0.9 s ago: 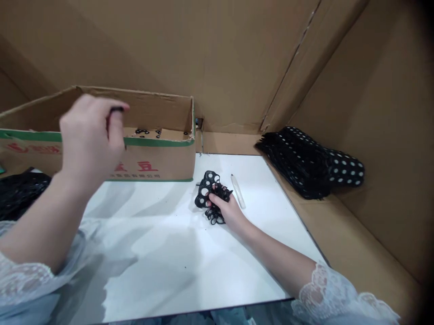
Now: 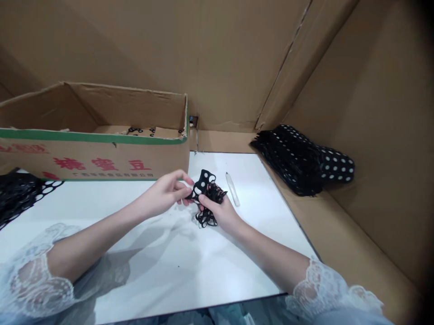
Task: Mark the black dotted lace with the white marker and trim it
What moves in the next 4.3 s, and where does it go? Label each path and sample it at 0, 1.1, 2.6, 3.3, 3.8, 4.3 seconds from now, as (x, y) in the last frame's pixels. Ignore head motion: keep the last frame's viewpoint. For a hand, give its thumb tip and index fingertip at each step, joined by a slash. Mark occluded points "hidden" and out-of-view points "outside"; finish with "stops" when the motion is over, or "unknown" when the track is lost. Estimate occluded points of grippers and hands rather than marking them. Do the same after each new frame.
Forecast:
black lace sheet with round holes: (207, 196) (202, 202) (197, 207) (163, 220) (12, 269) outside
left hand: (192, 185)/(191, 184) (186, 182)/(193, 178) (136, 116)/(130, 105) (124, 218)/(119, 228) outside outside
right hand: (201, 195)/(203, 194) (202, 197)/(202, 190) (197, 203)/(196, 197) (191, 208)/(196, 206) (94, 207)/(111, 204) outside

